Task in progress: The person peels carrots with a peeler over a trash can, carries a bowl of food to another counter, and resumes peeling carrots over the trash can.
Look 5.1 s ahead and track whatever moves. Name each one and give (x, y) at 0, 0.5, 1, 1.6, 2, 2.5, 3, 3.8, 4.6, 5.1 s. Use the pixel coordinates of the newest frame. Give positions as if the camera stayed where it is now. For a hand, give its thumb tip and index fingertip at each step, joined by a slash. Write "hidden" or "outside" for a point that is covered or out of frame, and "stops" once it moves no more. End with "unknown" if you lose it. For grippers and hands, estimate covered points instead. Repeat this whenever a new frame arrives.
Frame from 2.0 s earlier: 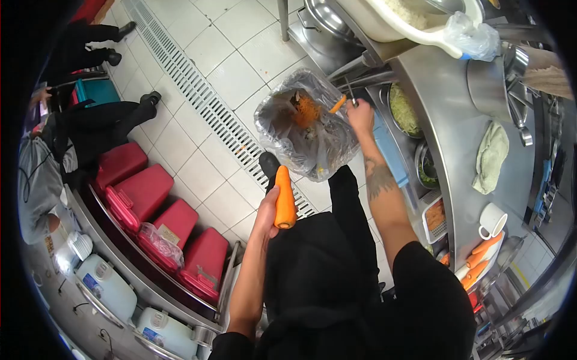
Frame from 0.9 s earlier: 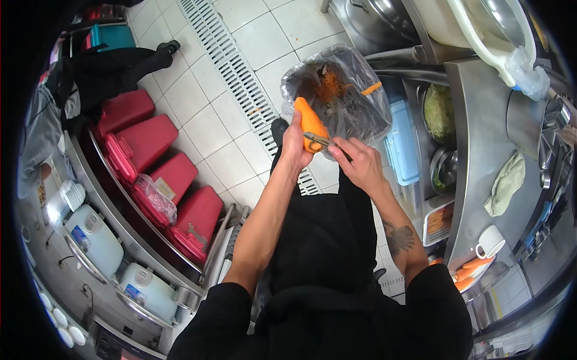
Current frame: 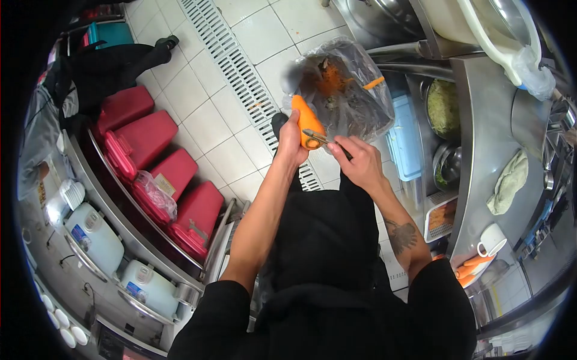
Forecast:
large orange carrot: (307, 123) (307, 125) (315, 139) (308, 127) (317, 146) (313, 124) (324, 148) (312, 133) (321, 146) (321, 149)
metal vegetable peeler: (319, 138) (314, 134) (330, 112) (315, 141) (328, 110) (324, 142) (328, 117) (318, 143) (326, 123) (345, 113)
left hand: (296, 107)/(311, 111) (297, 110)/(313, 116) (304, 124)/(321, 130) (296, 111)/(314, 118) (308, 127)/(325, 137) (299, 109)/(314, 113) (318, 129)/(331, 138) (302, 118)/(315, 122) (313, 128)/(327, 136) (318, 132)/(328, 138)
right hand: (334, 143)/(338, 138) (330, 140)/(332, 135) (337, 117)/(338, 119) (331, 145)/(334, 141) (333, 111)/(334, 120) (337, 148)/(342, 143) (332, 115)/(334, 123) (332, 148)/(334, 145) (334, 129)/(335, 127) (345, 118)/(346, 126)

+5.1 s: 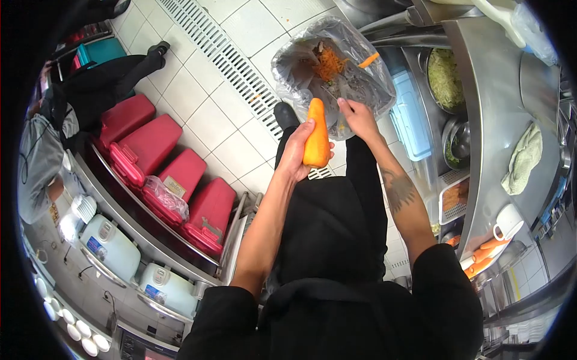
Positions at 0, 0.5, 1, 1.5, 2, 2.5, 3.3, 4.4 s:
large orange carrot: (316, 135) (310, 118) (310, 122) (316, 139) (308, 116) (307, 119) (314, 130) (315, 123)
metal vegetable peeler: (341, 94) (317, 135) (317, 137) (328, 98) (317, 134) (316, 135) (323, 120) (325, 133)
left hand: (310, 117)/(323, 123) (292, 105)/(309, 105) (294, 109)/(312, 112) (303, 122)/(320, 129) (292, 104)/(309, 105) (292, 106)/(307, 107) (299, 116)/(316, 120) (302, 112)/(317, 113)
right hand: (340, 100)/(343, 108) (331, 138)/(337, 131) (332, 139)/(333, 135) (325, 102)/(330, 110) (330, 136)/(337, 133) (332, 137)/(336, 134) (332, 123)/(336, 125) (337, 138)/(344, 132)

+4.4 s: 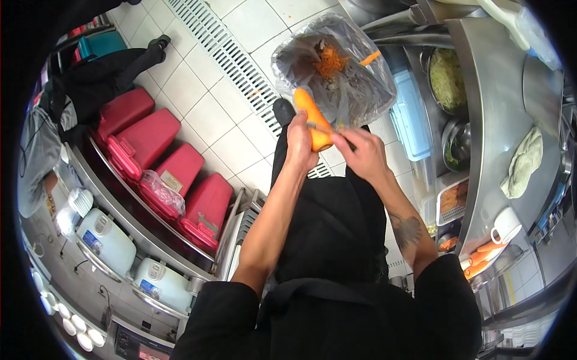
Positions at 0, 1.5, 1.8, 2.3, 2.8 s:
large orange carrot: (314, 120) (321, 127) (316, 123) (314, 129) (315, 135)
metal vegetable peeler: (324, 130) (325, 121) (323, 130) (319, 117) (317, 114)
left hand: (301, 108)/(317, 110) (309, 111)/(323, 114) (307, 111)/(321, 113) (303, 117)/(319, 117) (302, 119)/(320, 124)
right hand: (335, 135)/(343, 129) (339, 131)/(341, 127) (338, 135)/(339, 132) (332, 123)/(336, 123) (326, 118)/(327, 119)

